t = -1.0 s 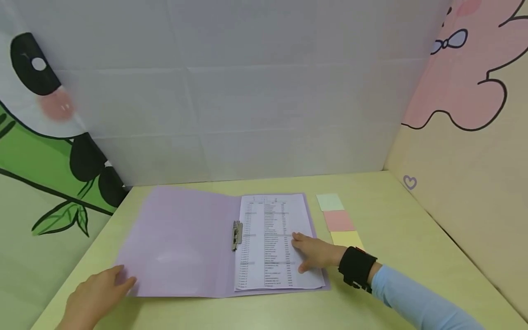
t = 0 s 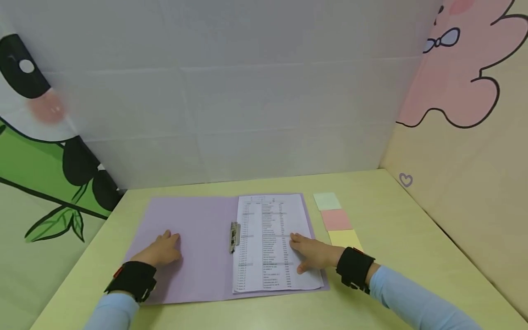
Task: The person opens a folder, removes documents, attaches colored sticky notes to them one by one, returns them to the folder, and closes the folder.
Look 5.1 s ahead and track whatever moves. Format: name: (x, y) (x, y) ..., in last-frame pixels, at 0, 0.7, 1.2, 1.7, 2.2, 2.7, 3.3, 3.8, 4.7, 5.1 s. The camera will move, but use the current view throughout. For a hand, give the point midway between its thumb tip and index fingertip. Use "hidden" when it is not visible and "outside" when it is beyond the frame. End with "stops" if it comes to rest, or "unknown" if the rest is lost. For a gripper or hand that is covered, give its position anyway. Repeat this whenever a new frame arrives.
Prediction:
left hand: (172, 244) (218, 233) (219, 241) (223, 245) unknown
right hand: (285, 255) (286, 256) (291, 263) (291, 264) (292, 248) (295, 221) (292, 234) (292, 238) stops

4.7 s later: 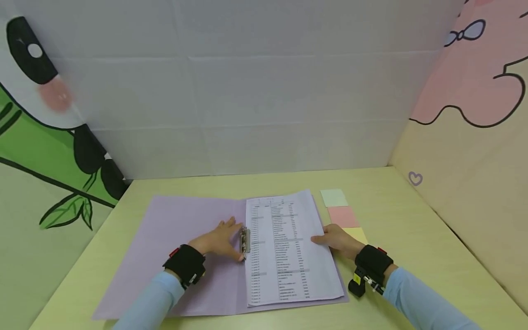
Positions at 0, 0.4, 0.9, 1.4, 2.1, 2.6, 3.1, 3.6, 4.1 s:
left hand: (236, 239) (239, 239) (239, 240) (240, 239) (235, 233) (235, 231) (231, 212) (234, 215) (234, 218)

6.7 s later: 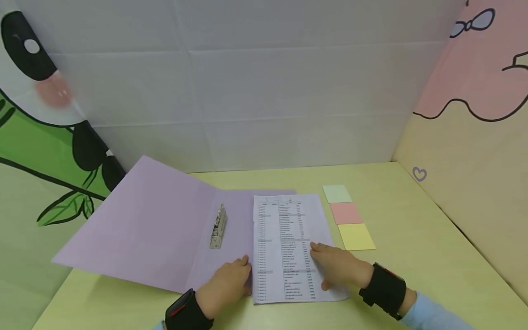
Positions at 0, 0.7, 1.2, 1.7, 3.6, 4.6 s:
purple folder: hidden (182, 224) (158, 213) (149, 208) hidden (116, 206)

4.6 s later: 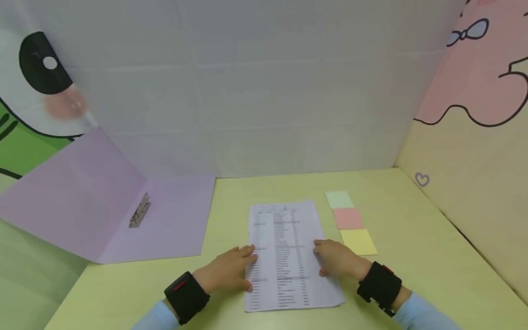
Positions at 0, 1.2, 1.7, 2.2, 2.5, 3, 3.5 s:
yellow sticky note pad: (358, 242) (358, 242) (358, 242) (354, 239) (352, 239) (352, 238) (343, 233)
right hand: (311, 263) (311, 249) (342, 234) (351, 239) (352, 241) (351, 244) (350, 236)

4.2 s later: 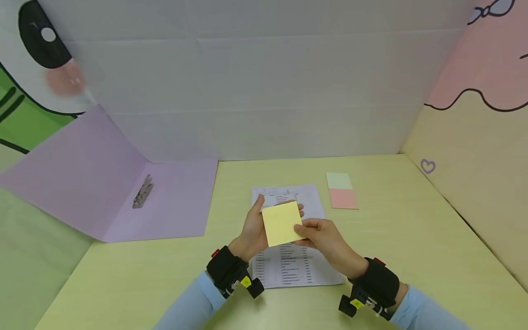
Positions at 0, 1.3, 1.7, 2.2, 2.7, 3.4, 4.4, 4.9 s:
single yellow sticky note: hidden hidden hidden (284, 225) (284, 218) (285, 216) (288, 213) (296, 212)

